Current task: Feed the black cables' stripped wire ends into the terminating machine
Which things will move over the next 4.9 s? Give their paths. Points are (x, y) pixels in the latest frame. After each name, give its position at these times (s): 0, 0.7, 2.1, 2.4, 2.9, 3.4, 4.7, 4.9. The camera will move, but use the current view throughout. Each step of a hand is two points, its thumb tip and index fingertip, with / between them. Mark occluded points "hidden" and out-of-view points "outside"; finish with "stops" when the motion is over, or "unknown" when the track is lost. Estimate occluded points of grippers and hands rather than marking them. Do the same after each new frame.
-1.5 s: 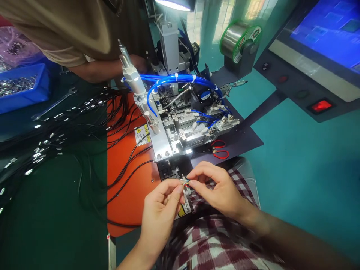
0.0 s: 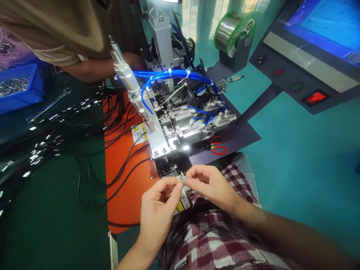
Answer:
single black cable with stripped wire ends: (182, 181) (182, 180) (180, 179) (180, 180) (180, 179) (180, 179) (174, 167) (173, 168)
left hand: (185, 184)/(184, 186) (183, 181)/(184, 189) (183, 182)/(182, 186) (183, 182)/(182, 186) (183, 181)/(182, 187) (182, 181)/(182, 187) (162, 177)/(170, 169) (162, 178)/(170, 169)
right hand: (183, 181)/(187, 185) (183, 178)/(188, 183) (181, 178)/(185, 183) (181, 180)/(185, 183) (180, 180)/(184, 183) (182, 178)/(183, 182) (176, 163)/(180, 167) (175, 163)/(179, 167)

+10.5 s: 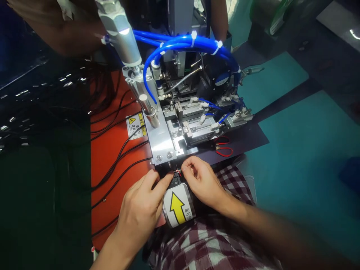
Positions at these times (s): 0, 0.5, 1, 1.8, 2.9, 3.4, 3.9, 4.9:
right hand: (184, 167)/(183, 172) (181, 167)/(183, 173) (182, 176)/(183, 180) (179, 167)/(179, 169) (179, 165)/(183, 171) (186, 164)/(183, 173) (182, 167)/(184, 172) (182, 164)/(183, 170)

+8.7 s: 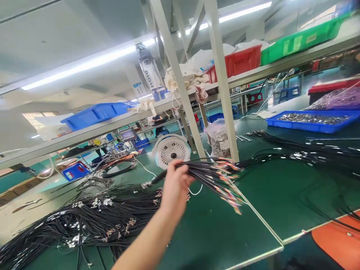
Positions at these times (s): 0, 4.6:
loose black cable bundle with metal connectors: (301, 154) (287, 149)
left hand: (186, 167)/(182, 161) (244, 159)/(243, 161)

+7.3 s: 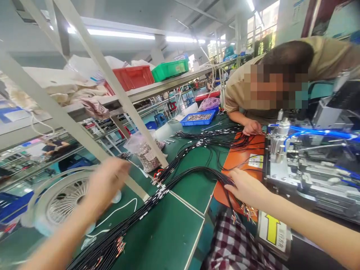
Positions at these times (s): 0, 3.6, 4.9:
black cable bundle with colored stripped ends: (183, 175) hidden (208, 176)
loose black cable bundle with metal connectors: (198, 142) (203, 129) (205, 129)
left hand: (142, 174)/(145, 171) (188, 136)/(185, 133) (216, 152)/(216, 150)

